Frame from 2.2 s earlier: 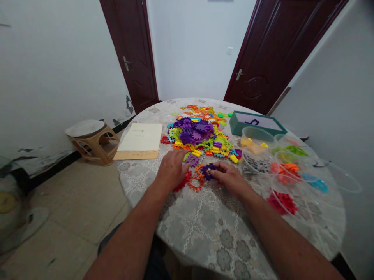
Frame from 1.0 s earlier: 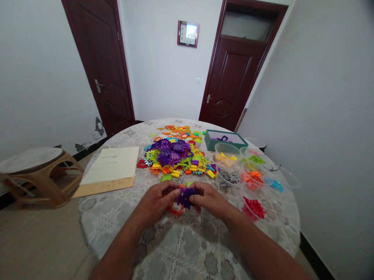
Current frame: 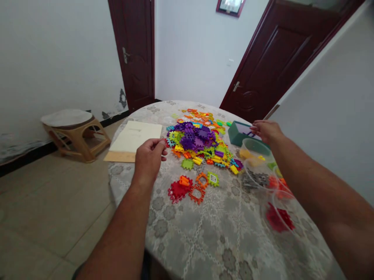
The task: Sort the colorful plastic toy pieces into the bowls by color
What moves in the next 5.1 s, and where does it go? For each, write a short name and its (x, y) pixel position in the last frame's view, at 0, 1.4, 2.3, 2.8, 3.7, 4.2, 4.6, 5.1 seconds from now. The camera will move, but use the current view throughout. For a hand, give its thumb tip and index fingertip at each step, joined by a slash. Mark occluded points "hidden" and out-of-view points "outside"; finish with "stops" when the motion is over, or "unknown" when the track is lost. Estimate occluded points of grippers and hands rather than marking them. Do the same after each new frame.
orange toothed frame piece: (202, 180) (204, 179) (199, 172) (205, 176) (275, 163) hidden hidden hidden
orange square frame piece: (197, 194) (197, 194) (197, 194) (197, 194) (197, 194) (197, 194) (217, 190) (244, 185)
small orange connector: (185, 180) hidden (193, 165) (200, 169) (277, 160) hidden hidden hidden
red square frame piece: (185, 185) (185, 185) (185, 185) (185, 185) (185, 185) (194, 183) (195, 189) (192, 174)
left hand: (166, 142)/(165, 143) (179, 176)/(183, 167) (198, 170)/(197, 174) (206, 172)/(203, 173) (188, 191)/(189, 177) (189, 197)/(194, 186) (192, 193)/(190, 189) (189, 180)/(187, 182)
right hand: (248, 123)/(250, 123) (205, 181)/(202, 175) (202, 174)/(203, 173) (209, 168)/(203, 167) (279, 167)/(274, 159) (270, 175)/(266, 169) (203, 207)/(201, 204) (255, 182)/(250, 189)

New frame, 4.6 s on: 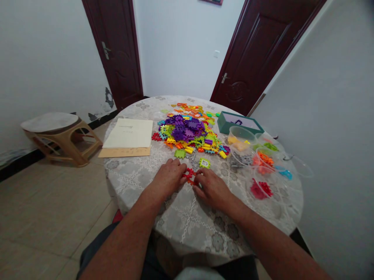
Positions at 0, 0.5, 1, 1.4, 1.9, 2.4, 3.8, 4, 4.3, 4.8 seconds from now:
orange square frame piece: (207, 173) (228, 165) hidden hidden hidden hidden hidden hidden hidden hidden
red gear piece: (175, 179) (176, 180) (171, 167) (173, 165) (167, 160) (183, 166) (186, 163) (188, 165) (191, 167) (262, 165)
red square frame piece: (188, 174) (184, 161) (173, 156) (170, 153) (164, 149) (179, 151) (182, 158) (182, 159) (186, 161) (254, 161)
red lattice square piece: (174, 182) (174, 182) (174, 182) (174, 182) (178, 178) (189, 169) (194, 169) (195, 170) (197, 169) (272, 167)
left hand: (185, 177)/(184, 175) (181, 166)/(180, 169) (173, 158)/(172, 158) (171, 156)/(172, 157) (165, 151)/(163, 156) (180, 154)/(180, 156) (188, 160)/(185, 157) (189, 163)/(186, 159) (195, 163)/(189, 163) (188, 153)/(188, 161)
right hand: (195, 187)/(194, 186) (237, 160)/(234, 167) (282, 153)/(278, 153) (202, 185)/(198, 178) (183, 180)/(183, 184) (187, 167)/(188, 172) (190, 165)/(192, 166) (190, 167)/(189, 162) (190, 168)/(189, 164) (265, 163)/(261, 169)

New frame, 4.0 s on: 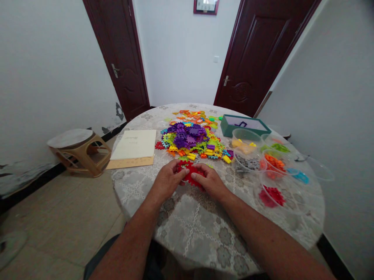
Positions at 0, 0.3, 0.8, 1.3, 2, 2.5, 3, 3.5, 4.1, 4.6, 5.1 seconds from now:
red gear piece: (190, 173) (193, 175) (270, 170) (278, 191) stops
red square frame piece: (184, 166) (189, 168) (260, 166) (271, 189) hidden hidden hidden hidden hidden hidden hidden
red lattice square piece: (196, 178) (198, 176) (277, 173) (283, 192) (289, 199) (289, 199) (289, 199) (289, 199) hidden hidden hidden
left hand: (190, 170)/(188, 167) (195, 171)/(191, 170) (188, 161)/(189, 169) (172, 152)/(176, 161) (178, 167)/(177, 164) (184, 178)/(183, 166) (191, 186)/(188, 168) (191, 187)/(190, 165) (191, 185)/(191, 167) stops
right hand: (191, 175)/(191, 170) (190, 176)/(190, 172) (269, 168)/(266, 174) (292, 182)/(289, 179) (204, 145)/(213, 137) (212, 142)/(220, 145) (200, 154)/(210, 156) (221, 173)/(221, 167) (229, 175)/(226, 172) (246, 209)/(240, 206) (270, 214)/(269, 220)

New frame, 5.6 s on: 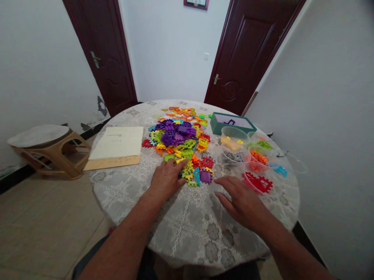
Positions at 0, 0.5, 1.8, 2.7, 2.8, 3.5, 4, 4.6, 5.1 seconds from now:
yellow gear piece: hidden (184, 165) (178, 164) (180, 163) (180, 163) (182, 165) (181, 153) (197, 159) (196, 161)
yellow lattice piece: hidden hidden (207, 156) (202, 160) (201, 160) (200, 160) (199, 159) (197, 164) (194, 168)
left hand: (183, 179)/(186, 161) (175, 177)/(180, 168) (170, 169)/(171, 163) (175, 166)/(179, 162) (174, 168)/(179, 163) (179, 168)/(180, 162) (183, 157)/(179, 154) (195, 165)/(192, 157) (187, 162)/(190, 158)
right hand: (219, 194)/(213, 184) (196, 172)/(192, 170) (211, 158)/(209, 159) (207, 161)/(205, 162) (207, 161)/(205, 162) (205, 161)/(203, 162) (204, 162)/(200, 160) (197, 169)/(195, 164) (198, 166)/(198, 159)

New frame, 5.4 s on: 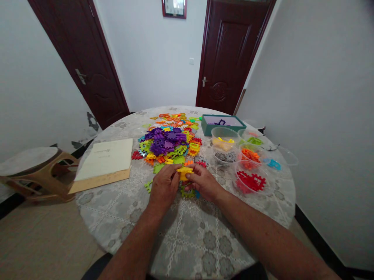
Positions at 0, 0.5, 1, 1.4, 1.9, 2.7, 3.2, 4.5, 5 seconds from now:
yellow gear piece: (185, 172) (187, 174) (196, 165) (228, 132) (223, 140) stops
yellow lattice piece: (185, 177) (187, 177) (196, 168) (229, 135) hidden hidden hidden hidden hidden
purple square gear piece: hidden hidden hidden (201, 178) (201, 178) (192, 174) hidden (184, 182) (201, 172)
small purple connector: (158, 188) (158, 188) (158, 188) (158, 188) (158, 188) (162, 189) (160, 191) (178, 176) (198, 168)
left hand: (178, 172)/(184, 168) (179, 177)/(186, 169) (164, 174)/(172, 162) (152, 171)/(155, 169) (155, 180)/(153, 171) (168, 193)/(166, 183) (157, 192)/(162, 180) (178, 181)/(178, 174) (176, 180)/(176, 175)
right hand: (185, 175)/(185, 169) (191, 167)/(186, 169) (198, 167)/(196, 159) (227, 134)/(228, 131) (220, 138)/(216, 136) (192, 179)/(189, 174) unknown

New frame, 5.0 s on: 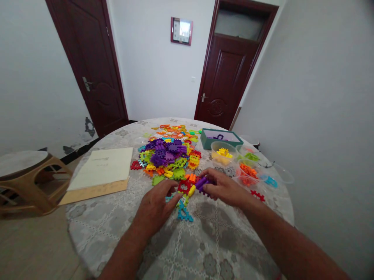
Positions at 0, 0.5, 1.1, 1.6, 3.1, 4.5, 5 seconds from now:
purple square gear piece: (203, 187) (219, 136) hidden hidden hidden hidden hidden
small purple connector: (200, 182) (219, 133) hidden hidden hidden hidden hidden
small yellow connector: (192, 191) (192, 191) (192, 191) (194, 193) (189, 181) (190, 186) (193, 183)
small orange connector: (191, 178) (191, 178) (191, 178) (191, 178) hidden hidden (188, 186)
left hand: (178, 194)/(178, 188) (156, 195)/(156, 189) (157, 214)/(160, 192) (162, 208)/(165, 194) (158, 206)/(161, 192) (179, 192)/(181, 188) (177, 195)/(177, 190)
right hand: (204, 187)/(198, 178) (219, 131)/(222, 126) (199, 176)/(193, 174) (196, 195)/(194, 196) (190, 184)/(186, 177) (188, 190)/(186, 189) (190, 187)/(187, 185)

